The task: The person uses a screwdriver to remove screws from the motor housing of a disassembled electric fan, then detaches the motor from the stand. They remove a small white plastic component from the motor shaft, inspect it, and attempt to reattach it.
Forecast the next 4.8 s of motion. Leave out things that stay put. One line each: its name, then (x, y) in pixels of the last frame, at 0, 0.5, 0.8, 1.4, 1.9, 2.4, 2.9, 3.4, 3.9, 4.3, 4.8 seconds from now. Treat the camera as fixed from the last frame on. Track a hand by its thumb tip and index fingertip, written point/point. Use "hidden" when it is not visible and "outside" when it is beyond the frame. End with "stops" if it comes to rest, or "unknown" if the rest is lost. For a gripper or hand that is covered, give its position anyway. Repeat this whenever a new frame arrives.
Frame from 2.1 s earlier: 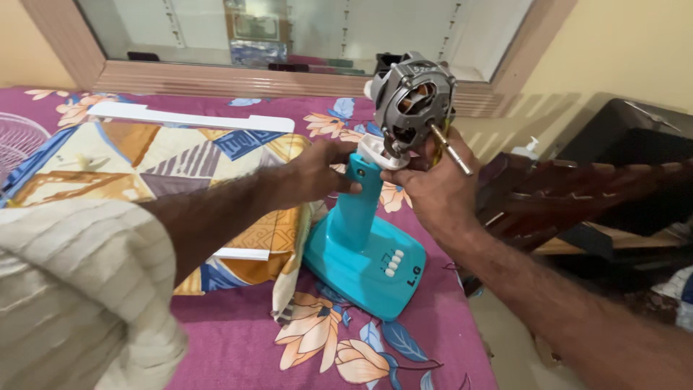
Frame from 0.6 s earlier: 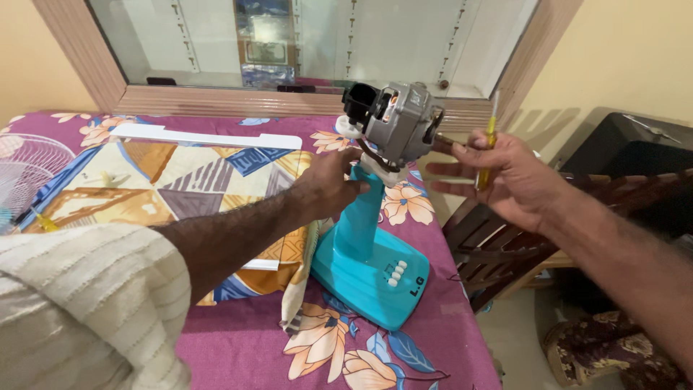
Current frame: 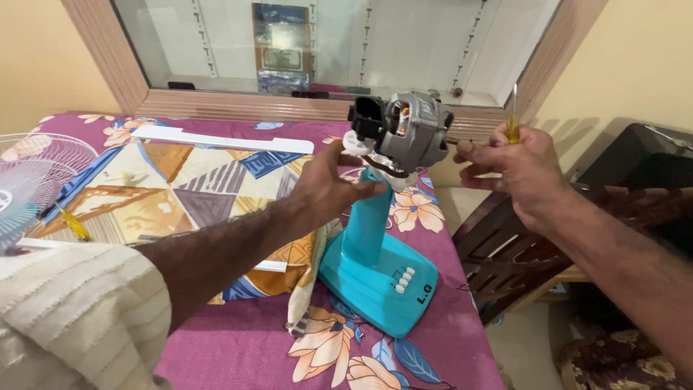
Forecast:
grey metal fan motor: (409, 131) (415, 135) (419, 139) (419, 136) (425, 135) (427, 136) (425, 137) (446, 137) (423, 133) stops
yellow-handled screwdriver: (512, 130) (507, 158) (519, 163) (516, 148) (517, 138) (526, 152) (490, 187) (503, 187) (533, 161) (522, 139) (522, 135)
left hand: (378, 189)/(358, 154) (372, 184)/(363, 146) (369, 162)/(375, 134) (362, 164)/(371, 139) (382, 157)/(378, 139) (386, 150)/(375, 128) (374, 177)/(364, 147) (378, 197)/(375, 176) (382, 190)/(372, 165) (369, 160)/(366, 137) (367, 153)/(367, 138)
right hand: (468, 146)/(501, 147) (465, 167)/(496, 178) (476, 168)/(506, 182) (478, 155)/(504, 166) (478, 144)/(505, 151) (489, 160)/(512, 173) (454, 186)/(466, 208) (449, 188)/(490, 211) (490, 176)/(503, 183) (487, 152)/(503, 165) (486, 152)/(512, 165)

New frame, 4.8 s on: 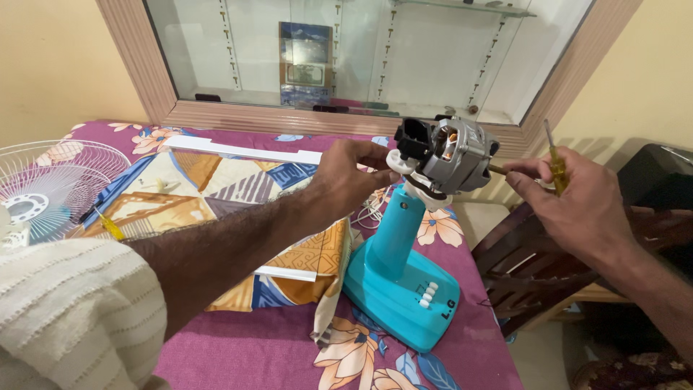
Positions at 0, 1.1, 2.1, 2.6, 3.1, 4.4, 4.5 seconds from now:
grey metal fan motor: (453, 154) (452, 162) (444, 174) stops
yellow-handled screwdriver: (557, 165) (568, 201) (478, 120) (317, 171) (232, 203) (186, 172) (182, 179)
left hand: (398, 178)/(396, 162) (392, 175)/(395, 168) (362, 166)/(364, 150) (276, 185)/(277, 171) (216, 225)/(219, 212) (125, 219)/(138, 219) (133, 223)/(146, 226)
right hand: (519, 180)/(546, 194) (521, 213)/(560, 233) (432, 121)/(456, 144) (275, 187)/(307, 192) (199, 228)/(221, 233) (173, 194)/(173, 182) (178, 198)/(164, 180)

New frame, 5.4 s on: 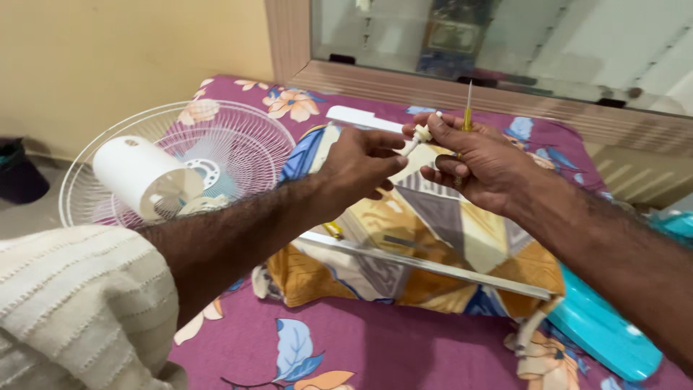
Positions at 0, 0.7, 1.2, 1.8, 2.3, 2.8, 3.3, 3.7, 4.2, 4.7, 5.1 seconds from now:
yellow-handled screwdriver: (468, 118) outside outside outside outside outside outside outside outside outside outside
white plastic gear shaft: (421, 134) outside outside outside outside outside outside outside outside outside outside
left hand: (403, 160)/(398, 147) outside outside outside outside outside outside outside outside outside outside
right hand: (437, 116)/(416, 127) outside outside outside outside outside outside outside outside outside outside

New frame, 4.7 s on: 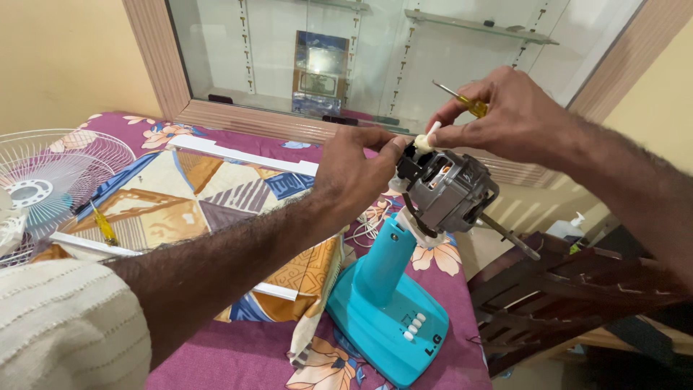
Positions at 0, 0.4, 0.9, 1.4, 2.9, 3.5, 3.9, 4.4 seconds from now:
yellow-handled screwdriver: (472, 105) (460, 100) (475, 91) (480, 84) (493, 91) (499, 97) (501, 99) (508, 105)
white plastic gear shaft: (424, 142) (419, 143) (419, 130) (432, 121) (445, 103) (454, 92) (460, 89) (447, 91)
left hand: (405, 140)/(401, 148) (397, 145)/(397, 145) (389, 153)/(385, 159) (395, 145)/(389, 138) (428, 108)/(424, 107) (468, 122)/(440, 88) (477, 113)/(444, 91) (450, 100)/(442, 86)
right hand: (438, 144)/(439, 132) (431, 141)/(427, 131) (437, 132)/(434, 127) (446, 109)/(442, 116) (450, 85)/(432, 109) (470, 81)/(425, 105) (477, 80)/(456, 97) (466, 90)/(449, 94)

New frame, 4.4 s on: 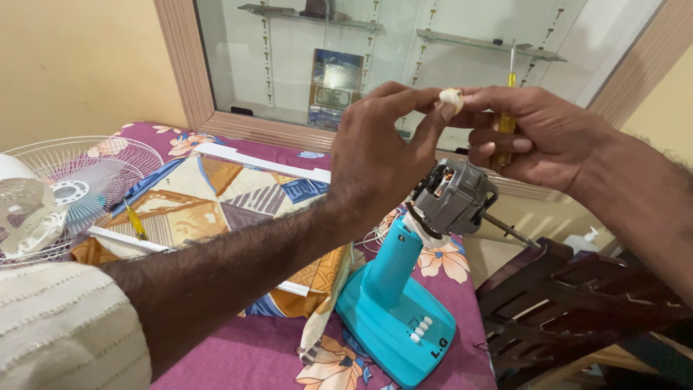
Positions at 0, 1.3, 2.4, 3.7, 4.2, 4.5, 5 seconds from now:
yellow-handled screwdriver: (507, 114) (503, 117) (495, 105) (489, 100) (495, 99) (493, 104) (492, 104)
white plastic gear shaft: (450, 101) (443, 103) (428, 111) (423, 125) (425, 125) (426, 120) (429, 117)
left hand: (451, 108)/(445, 97) (439, 104)/(433, 101) (429, 105)/(424, 98) (422, 105)/(423, 105) (420, 103)/(422, 104) (416, 99)/(416, 104) (421, 91)/(418, 105)
right hand: (468, 101)/(453, 104) (467, 108)/(441, 114) (445, 114)/(429, 114) (442, 120)/(434, 119) (448, 122)/(438, 117) (439, 139)/(434, 115) (443, 130)/(436, 115)

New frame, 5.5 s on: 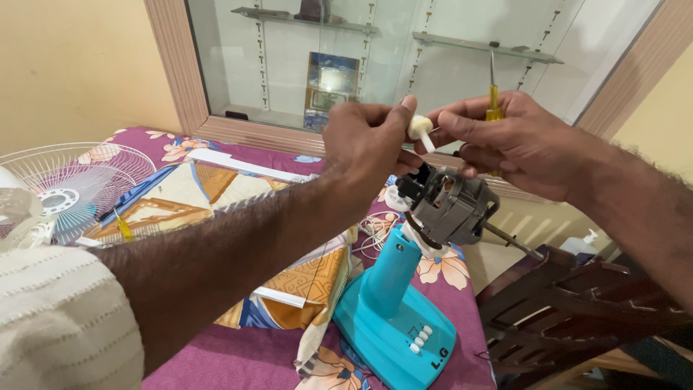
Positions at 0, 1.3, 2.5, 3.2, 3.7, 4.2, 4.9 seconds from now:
yellow-handled screwdriver: (494, 106) (505, 107) (506, 108) (512, 100) (501, 104) (507, 104) (509, 103)
white plastic gear shaft: (420, 128) (423, 130) (430, 142) (422, 122) (429, 134) (432, 133) (434, 132)
left hand: (410, 100)/(412, 123) (414, 114)/(422, 133) (428, 111)/(438, 119) (426, 93)/(433, 96) (431, 110)/(440, 113) (434, 107)/(441, 109) (440, 102)/(447, 107)
right hand: (448, 118)/(427, 131) (445, 136)/(437, 130) (452, 135)/(448, 135) (463, 126)/(457, 130) (449, 129)/(444, 126) (452, 128)/(444, 126) (458, 124)/(449, 129)

